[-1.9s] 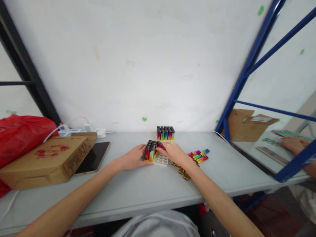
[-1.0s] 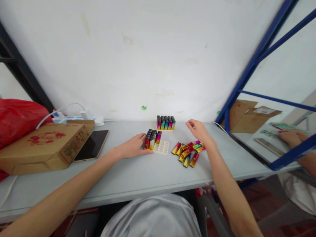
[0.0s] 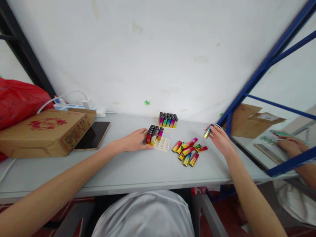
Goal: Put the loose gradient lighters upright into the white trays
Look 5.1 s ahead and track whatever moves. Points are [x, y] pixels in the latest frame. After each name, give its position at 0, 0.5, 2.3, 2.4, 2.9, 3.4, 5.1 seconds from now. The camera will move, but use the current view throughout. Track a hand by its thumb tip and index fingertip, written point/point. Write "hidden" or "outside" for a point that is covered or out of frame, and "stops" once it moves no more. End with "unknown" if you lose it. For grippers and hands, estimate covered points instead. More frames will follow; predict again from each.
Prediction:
blue-gold gradient lighter: [208, 132] [175, 129] [160, 137] stops
right hand: [210, 127]/[208, 128] [168, 124]/[173, 133] [160, 133]/[164, 141] [159, 135]/[164, 142] [161, 137]/[167, 142] [184, 136]/[183, 137] [168, 122]/[176, 131]

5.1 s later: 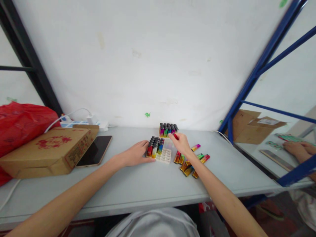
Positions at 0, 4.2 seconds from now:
red-gold gradient lighter: [176, 137] [161, 150]

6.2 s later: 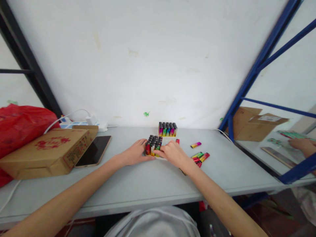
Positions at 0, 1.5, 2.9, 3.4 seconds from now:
red-gold gradient lighter: hidden [189, 162] [186, 144] [172, 136]
right hand: [155, 153]/[164, 156] [192, 159]/[186, 145] [190, 147]/[190, 144] [169, 130]/[171, 137]

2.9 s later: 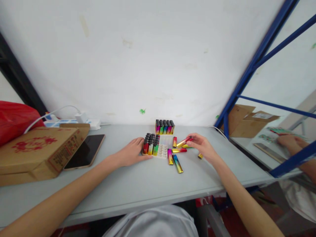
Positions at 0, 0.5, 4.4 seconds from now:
red-gold gradient lighter: [184, 142] [169, 133] [161, 140]
magenta-gold gradient lighter: [170, 157] [170, 157] [175, 140]
right hand: [187, 145]/[187, 141] [166, 128]/[168, 134] [168, 137]/[175, 145]

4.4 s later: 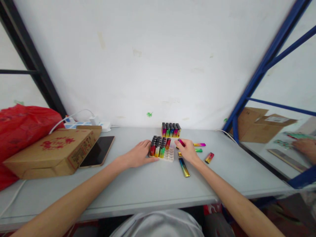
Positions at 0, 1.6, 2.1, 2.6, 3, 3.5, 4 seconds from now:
magenta-gold gradient lighter: [181, 143] [168, 146] [168, 146] [168, 146] [168, 146] [168, 146] hidden
blue-gold gradient lighter: [184, 167] [184, 167] [182, 146] [181, 144] [181, 142] [175, 149] [167, 147]
right hand: [175, 140]/[181, 148] [174, 149]/[177, 151] [180, 148]/[180, 150] [174, 140]/[182, 149] [175, 139]/[179, 146] [172, 145]/[178, 152] [164, 151]/[169, 153]

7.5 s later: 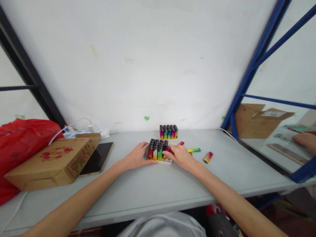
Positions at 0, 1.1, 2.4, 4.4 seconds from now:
red-gold gradient lighter: [181, 144] [180, 145] [178, 142] [165, 153]
right hand: [163, 152]/[166, 152] [182, 146]/[178, 143] [170, 140]/[177, 148] [185, 156]/[185, 154]

